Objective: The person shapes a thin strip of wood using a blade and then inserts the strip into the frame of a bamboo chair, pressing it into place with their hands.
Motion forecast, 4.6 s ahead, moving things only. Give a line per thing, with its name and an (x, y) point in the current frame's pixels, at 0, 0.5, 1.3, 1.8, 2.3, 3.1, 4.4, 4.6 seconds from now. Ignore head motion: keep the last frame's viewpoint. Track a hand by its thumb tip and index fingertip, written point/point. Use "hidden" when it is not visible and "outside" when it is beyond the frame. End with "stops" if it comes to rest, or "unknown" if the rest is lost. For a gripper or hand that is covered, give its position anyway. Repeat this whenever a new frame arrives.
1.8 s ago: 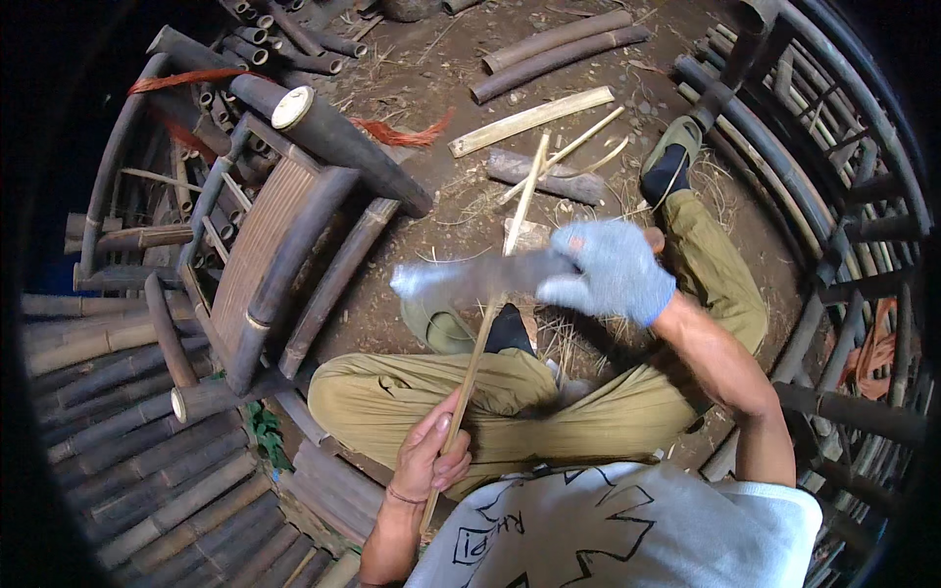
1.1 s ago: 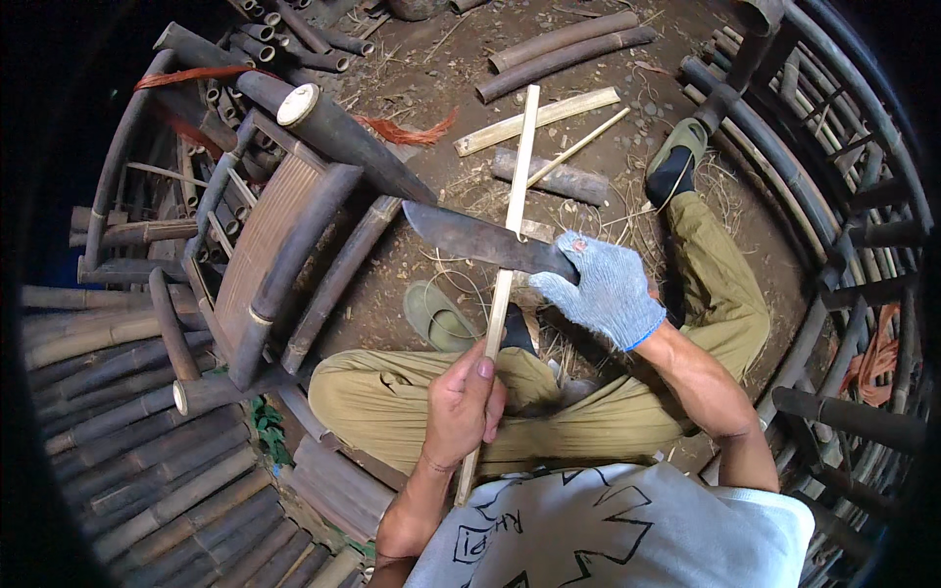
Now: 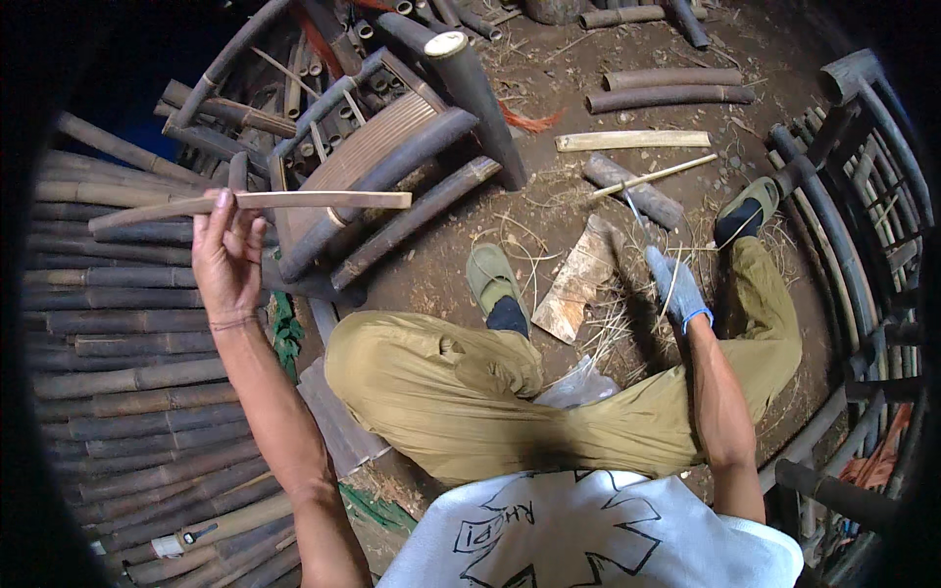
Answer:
machete with wooden handle: (644, 235) (644, 274) (648, 289) (653, 290) (654, 278) (653, 265) (661, 240) (643, 252)
thin bamboo strip: (257, 201) (286, 165) (339, 129) (355, 127) (352, 145) (343, 139) hidden hidden
thin bamboo strip: (653, 176) (653, 176) (653, 176) (653, 176) (653, 176) (653, 176) (508, 133) (447, 155)
left hand: (221, 199)/(222, 192) (313, 140)/(312, 139) (348, 117)/(333, 130) (320, 138)/(308, 153) (325, 157)/(316, 182) (391, 106)/(381, 115) (525, 130)/(521, 124) (491, 176)/(483, 159)
right hand: (651, 251)/(660, 283) (648, 289)/(656, 316) (655, 311)/(666, 322) (648, 314)/(664, 308) (654, 303)/(662, 308) (648, 292)/(655, 302) (626, 284)/(628, 284) (636, 282)/(637, 283)

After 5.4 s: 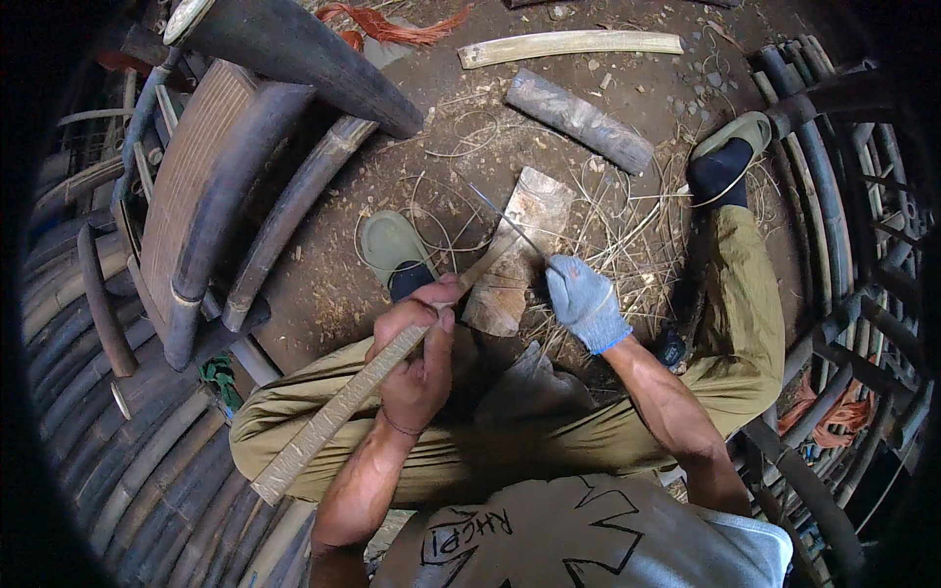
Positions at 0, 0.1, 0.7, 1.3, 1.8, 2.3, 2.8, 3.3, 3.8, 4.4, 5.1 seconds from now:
machete with wooden handle: (526, 240) (540, 241) (618, 187) (564, 248) (564, 208) (670, 124) (536, 222) (693, 106) (526, 290) (582, 206) (709, 118)
thin bamboo strip: (404, 341) (410, 336) (488, 150) (532, 222) (534, 262) (509, 312) (530, 280) (475, 317) (538, 281) (475, 294) (562, 346)
left hand: (442, 318)/(427, 312) (444, 318)/(432, 313) (512, 219)/(505, 191) (513, 330)/(523, 331) (488, 404)/(492, 374) (449, 461)/(468, 445) (497, 389)/(509, 361) (426, 461)/(454, 428) (483, 386)/(521, 338) (445, 420)/(468, 376) (468, 485)/(478, 448)
right hand: (551, 272)/(555, 272) (558, 270)/(567, 276) (606, 232)/(609, 211) (594, 305)/(615, 269) (580, 260)/(609, 260) (687, 168)/(685, 188) (563, 289)/(593, 279) (707, 165)/(700, 178) (544, 336)/(586, 307) (612, 274)/(635, 257) (713, 168)/(710, 192)

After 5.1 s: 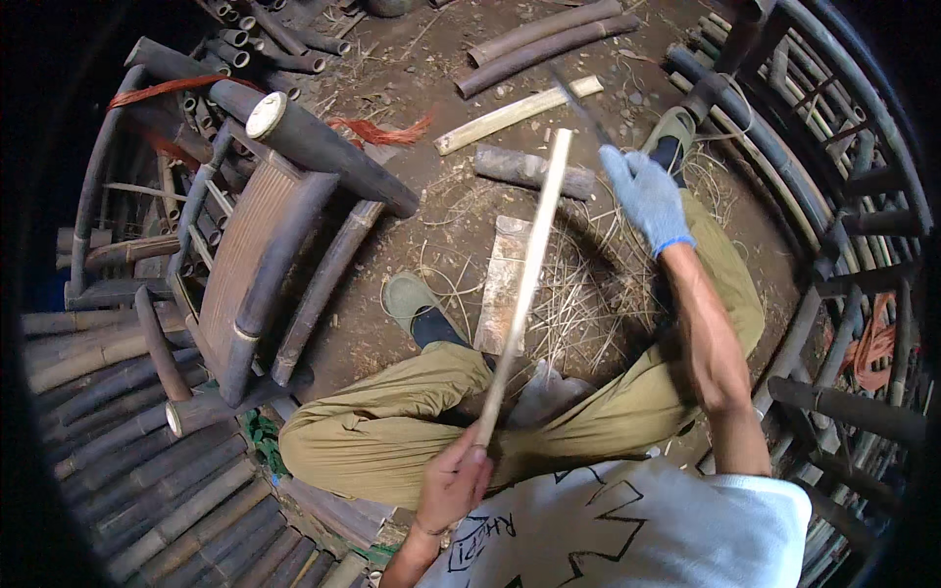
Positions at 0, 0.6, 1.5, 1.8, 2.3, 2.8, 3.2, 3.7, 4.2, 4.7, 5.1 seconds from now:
machete with wooden handle: (593, 125) (504, 232) (539, 215) (527, 148) (502, 253) (625, 129) (492, 280) (566, 179) (598, 153) (479, 292) (506, 237)
thin bamboo strip: (523, 306) (490, 281) (460, 380) (501, 313) (485, 303) (469, 372) (487, 303) (482, 330) (519, 325) (451, 284) (481, 295)
left hand: (477, 444)/(484, 416) (481, 392)/(485, 365) (486, 320)/(465, 289) (477, 376)/(499, 367) (479, 375)/(485, 355) (455, 443)/(469, 434) (486, 352)/(501, 351) (471, 401)/(486, 396) (482, 408)/(492, 391) (458, 345)/(464, 328) (477, 395)/(472, 367)
right hand: (604, 156)/(623, 178) (519, 256)/(552, 247) (502, 245)/(499, 266) (530, 200)/(548, 211) (518, 277)/(551, 260) (621, 157)/(639, 180) (510, 306)/(542, 286) (577, 208)/(601, 206) (575, 171)/(577, 196) (502, 315)/(532, 294) (522, 257)/(554, 247)

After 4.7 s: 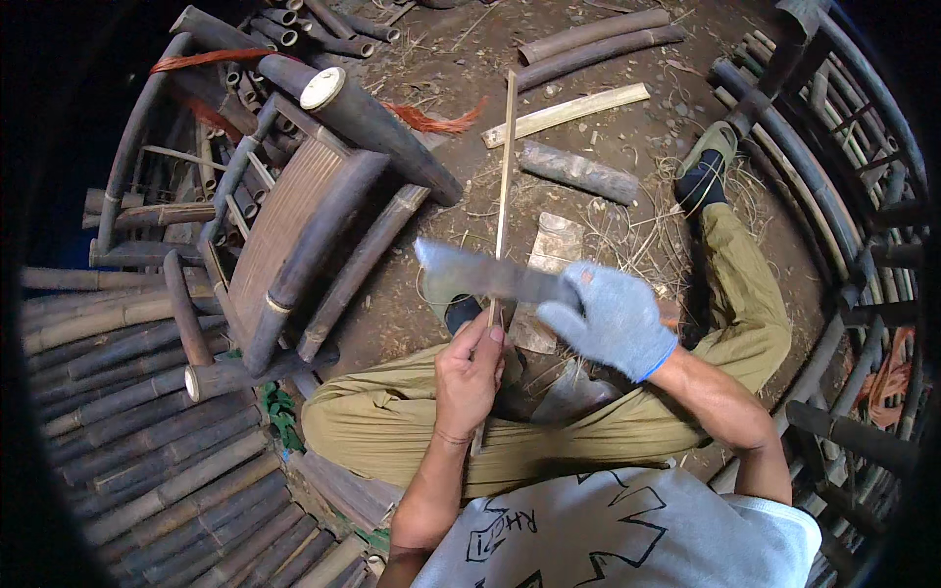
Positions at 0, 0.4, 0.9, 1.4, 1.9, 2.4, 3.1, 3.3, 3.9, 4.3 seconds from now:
machete with wooden handle: (522, 284) (553, 232) (567, 188) (561, 210) (609, 152) (588, 175) (570, 261) (572, 266) stops
thin bamboo strip: (497, 272) (525, 286) (512, 292) (536, 270) (498, 298) (542, 313) (229, 256) (261, 256) (254, 239) (252, 233)
left hand: (499, 333)/(505, 318) (513, 385)/(510, 356) (494, 378)/(510, 360) (512, 368)/(515, 335) (467, 392)/(493, 368) (496, 389)/(523, 361) (219, 297)/(224, 302) (245, 274)/(246, 286) (231, 267)/(231, 280) (230, 261)/(230, 273)
right hand: (546, 307)/(577, 290) (569, 252)/(600, 246) (595, 231)/(616, 232) (571, 257)/(598, 247) (620, 190)/(640, 202) (590, 226)/(622, 224) (593, 277)/(615, 275) (603, 285)/(620, 267) (466, 67)/(476, 49) (339, 77)/(338, 58)

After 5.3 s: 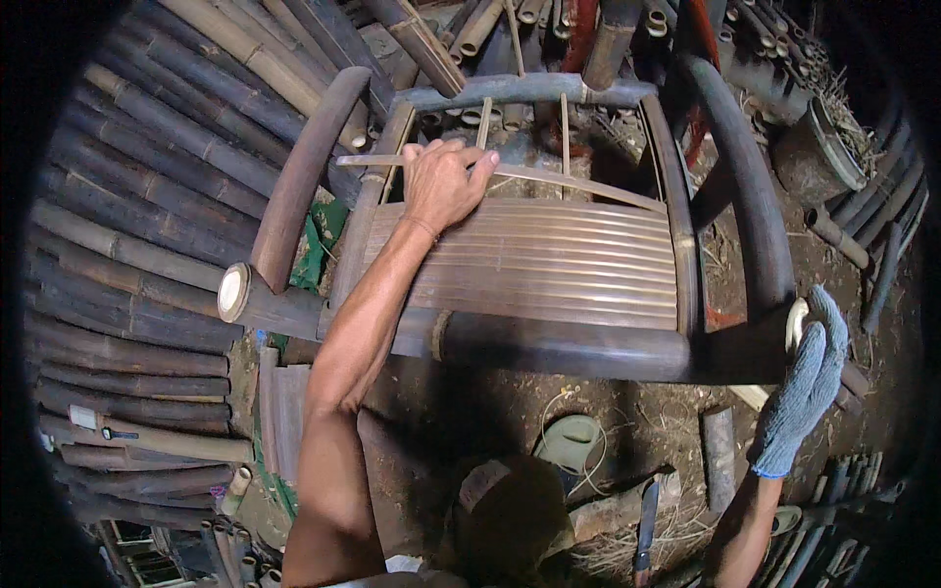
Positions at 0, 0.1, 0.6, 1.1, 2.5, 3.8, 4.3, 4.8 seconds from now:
machete with wooden handle: (645, 529) (645, 529) (645, 529) (645, 529) (631, 514) (761, 571) (750, 564) (721, 586)
thin bamboo strip: (503, 169) (503, 167) (528, 151) (530, 187) hidden hidden hidden hidden
wide split bamboo slat: (753, 397) (753, 397) (753, 397) (753, 397) (759, 397) (756, 509) (723, 532) (704, 516)
left hand: (491, 157)/(480, 157) (488, 157)/(479, 151) (506, 127)/(457, 120) (479, 172)/(432, 188) (693, 380)/(705, 360) (621, 578)/(655, 538) (763, 583)/(779, 557) (706, 562)/(724, 553)
right hand: (817, 327)/(818, 294) (814, 323)/(815, 291) (817, 324)/(816, 292) (814, 316)/(813, 285) (630, 550)/(638, 546) (711, 585)/(729, 563) outside/(729, 564) outside

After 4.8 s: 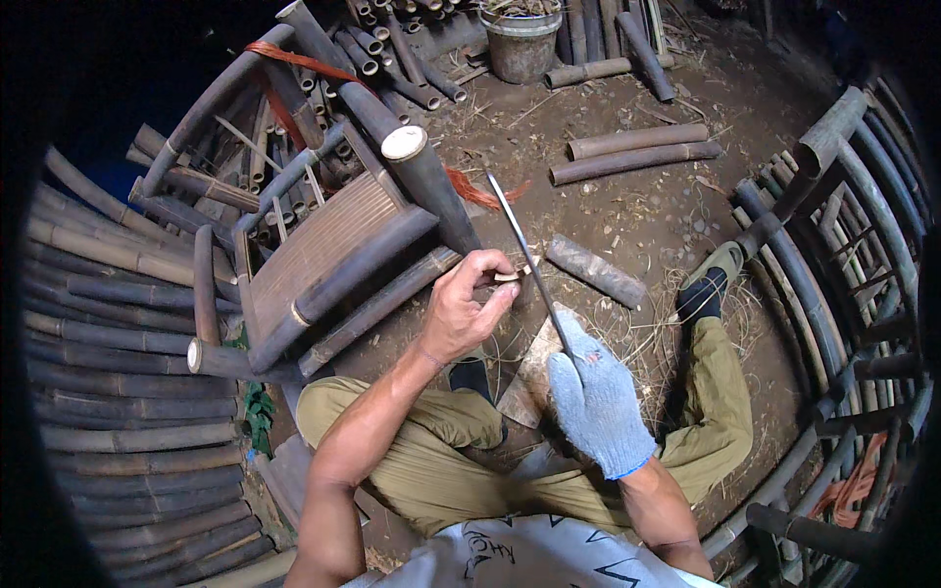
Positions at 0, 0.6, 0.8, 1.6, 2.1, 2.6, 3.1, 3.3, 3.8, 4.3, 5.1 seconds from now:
machete with wooden handle: (541, 288) (523, 285) (522, 287) (573, 273) (579, 264) (592, 281) (544, 280) (540, 283) (550, 286) (562, 276) (618, 292)
wide split bamboo slat: (515, 279) (518, 284) (518, 285) (534, 266) (547, 250) (520, 256) (527, 284) (528, 286) (532, 286) (522, 283) (479, 283)
left hand: (509, 288)/(504, 266) (507, 295)/(509, 273) (506, 295)/(508, 273) (610, 189)/(593, 150) (549, 219)/(543, 203) (511, 219)/(505, 202) (511, 277)/(508, 259) (512, 279)/(512, 262) (529, 211)/(515, 143) (615, 210)/(583, 163) (415, 345)/(414, 352)
right hand: (553, 362)/(563, 319) (537, 364)/(544, 318) (537, 366)/(545, 320) (570, 301)/(569, 295) (579, 292)/(582, 298) (587, 311)/(592, 309) (556, 355)/(558, 328) (550, 357)/(552, 324) (563, 353)/(560, 340) (578, 308)/(590, 310) (619, 334)/(632, 305)

